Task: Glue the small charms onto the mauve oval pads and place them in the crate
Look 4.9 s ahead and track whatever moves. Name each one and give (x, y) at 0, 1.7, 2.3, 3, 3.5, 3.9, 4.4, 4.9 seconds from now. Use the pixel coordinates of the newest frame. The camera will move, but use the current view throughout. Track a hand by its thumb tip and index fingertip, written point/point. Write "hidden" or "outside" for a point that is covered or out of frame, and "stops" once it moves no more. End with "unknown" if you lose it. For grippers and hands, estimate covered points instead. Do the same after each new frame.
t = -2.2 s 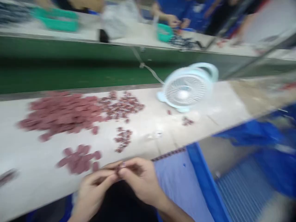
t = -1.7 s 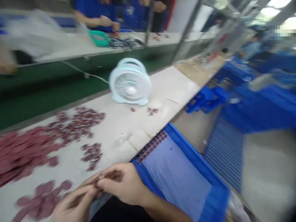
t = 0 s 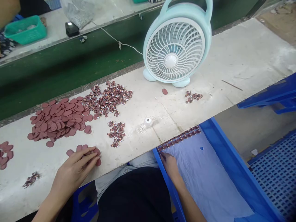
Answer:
clear glue bottle: (147, 124) hidden (141, 158) (145, 158) (146, 161) (150, 132) (147, 124) (147, 124)
mauve oval pad: (97, 152) (104, 167) (105, 165) (103, 165) (105, 164) (98, 164) (88, 163) (85, 165)
left hand: (94, 161)/(99, 155) (103, 175)/(105, 160) (100, 168)/(108, 161) (98, 169)/(106, 162) (99, 168)/(108, 161) (93, 168)/(100, 162) (84, 166)/(88, 160) (82, 169)/(85, 163)

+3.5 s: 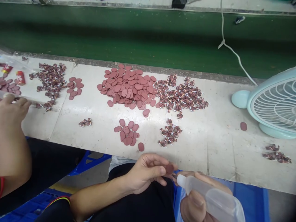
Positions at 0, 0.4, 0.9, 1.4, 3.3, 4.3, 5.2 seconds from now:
clear glue bottle: (210, 197) (223, 166) (215, 152) (215, 152) (215, 152) (215, 152) (227, 173)
mauve oval pad: (169, 168) (167, 166) (148, 151) (149, 154) hidden (185, 175) hidden
small charm: hidden hidden (171, 145) (168, 148) hidden (185, 175) hidden
mauve oval pad: hidden hidden hidden hidden (141, 147) (140, 149) (163, 165)
left hand: (166, 170)/(168, 164) (163, 167)/(166, 162) (145, 152)/(147, 148) (147, 157)/(148, 152) (141, 152)/(145, 146) (137, 150)/(138, 141) (160, 165)/(165, 158)
right hand: (192, 187)/(199, 175) (190, 171)/(188, 154) (166, 149)/(167, 140) (166, 154)/(166, 150) unknown

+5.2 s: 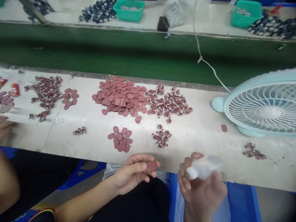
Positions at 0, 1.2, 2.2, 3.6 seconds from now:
clear glue bottle: (204, 168) (201, 188) (198, 154) (198, 154)
mauve oval pad: (151, 166) (154, 168) (144, 158) (150, 167)
left hand: (148, 166)/(153, 160) (150, 168)/(158, 161) (141, 158)/(146, 152) (147, 169)/(149, 162)
right hand: (212, 165)/(193, 155) (185, 185)/(172, 170) (187, 161)/(186, 155) (154, 168)/(155, 167)

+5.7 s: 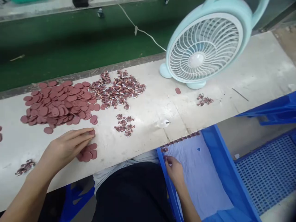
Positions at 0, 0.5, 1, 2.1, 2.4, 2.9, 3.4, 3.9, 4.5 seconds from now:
clear glue bottle: (162, 123) (162, 123) (162, 123) hidden hidden (163, 161) (166, 159) (172, 133) (162, 122)
mauve oval pad: (92, 133) (79, 142) (92, 155) (125, 158) (126, 158) (126, 158) (126, 159) (123, 158) (102, 158)
left hand: (87, 142)/(94, 138) (81, 143)/(79, 138) (87, 158)/(91, 150) (121, 162)/(127, 151) (122, 163)/(128, 152) (123, 162)/(128, 151) (123, 163)/(128, 151) (120, 162)/(126, 151) (98, 160)/(103, 150)
right hand: (165, 157)/(165, 158) (160, 155)/(161, 156) (182, 138)/(161, 143) unknown

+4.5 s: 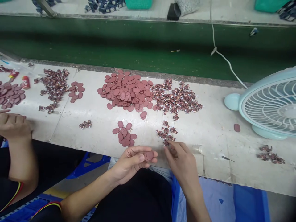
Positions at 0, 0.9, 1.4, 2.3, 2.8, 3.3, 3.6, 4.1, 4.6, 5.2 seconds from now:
clear glue bottle: (208, 153) (208, 153) (208, 153) (208, 153) (208, 153) (208, 153) (208, 153) (208, 153) (216, 181) (218, 179)
mauve oval pad: (149, 156) (152, 161) (157, 164) (200, 182) (186, 189) (182, 183) (187, 184) (198, 187) hidden hidden
small charm: (166, 143) (164, 167) (161, 164) (201, 184) (186, 189) (182, 183) (187, 184) (198, 187) hidden hidden
mauve oval pad: hidden hidden hidden (130, 127) (136, 122) (137, 130) (136, 135) (163, 169) (164, 169) (158, 166)
left hand: (147, 156)/(151, 149) (153, 166)/(156, 155) (157, 168)/(156, 168) (130, 132)/(135, 130) (134, 128)/(135, 125) (136, 132)/(141, 128) (135, 135)/(138, 130) (161, 170)/(166, 161) (162, 178)/(167, 161) (159, 167)/(162, 160)
right hand: (166, 149)/(167, 143) (164, 173)/(163, 165) (163, 172)/(160, 165) (199, 188)/(204, 185) (184, 187)/(184, 187) (179, 180)/(181, 180) (186, 182)/(186, 183) (229, 158)/(211, 147) (211, 180)/(203, 167) (208, 180)/(198, 165)

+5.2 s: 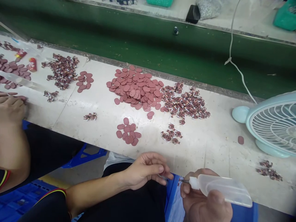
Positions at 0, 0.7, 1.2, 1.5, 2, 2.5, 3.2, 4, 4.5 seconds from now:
clear glue bottle: (222, 189) (195, 174) (215, 189) (210, 195) (207, 193) (214, 197) (213, 163) (212, 158) (212, 158)
mauve oval pad: (163, 168) (165, 175) (163, 167) (165, 170) (166, 170) (166, 170) (164, 168) (156, 160) (156, 160)
small charm: hidden hidden hidden hidden hidden hidden hidden (173, 146) (180, 163)
left hand: (164, 169)/(166, 163) (171, 175)/(172, 172) (164, 171)/(169, 162) (164, 174)/(169, 163) (164, 173)/(170, 163) (164, 173)/(170, 164) (162, 171)/(168, 162) (154, 162)/(159, 155) (157, 163)/(160, 154)
right hand: (214, 189)/(203, 173) (191, 173)/(183, 165) (202, 186)/(194, 170) (194, 180)/(191, 176) (193, 180)/(192, 173) (198, 183)/(197, 177) (184, 164)/(184, 152) (176, 147)/(173, 143) (179, 166)/(182, 156)

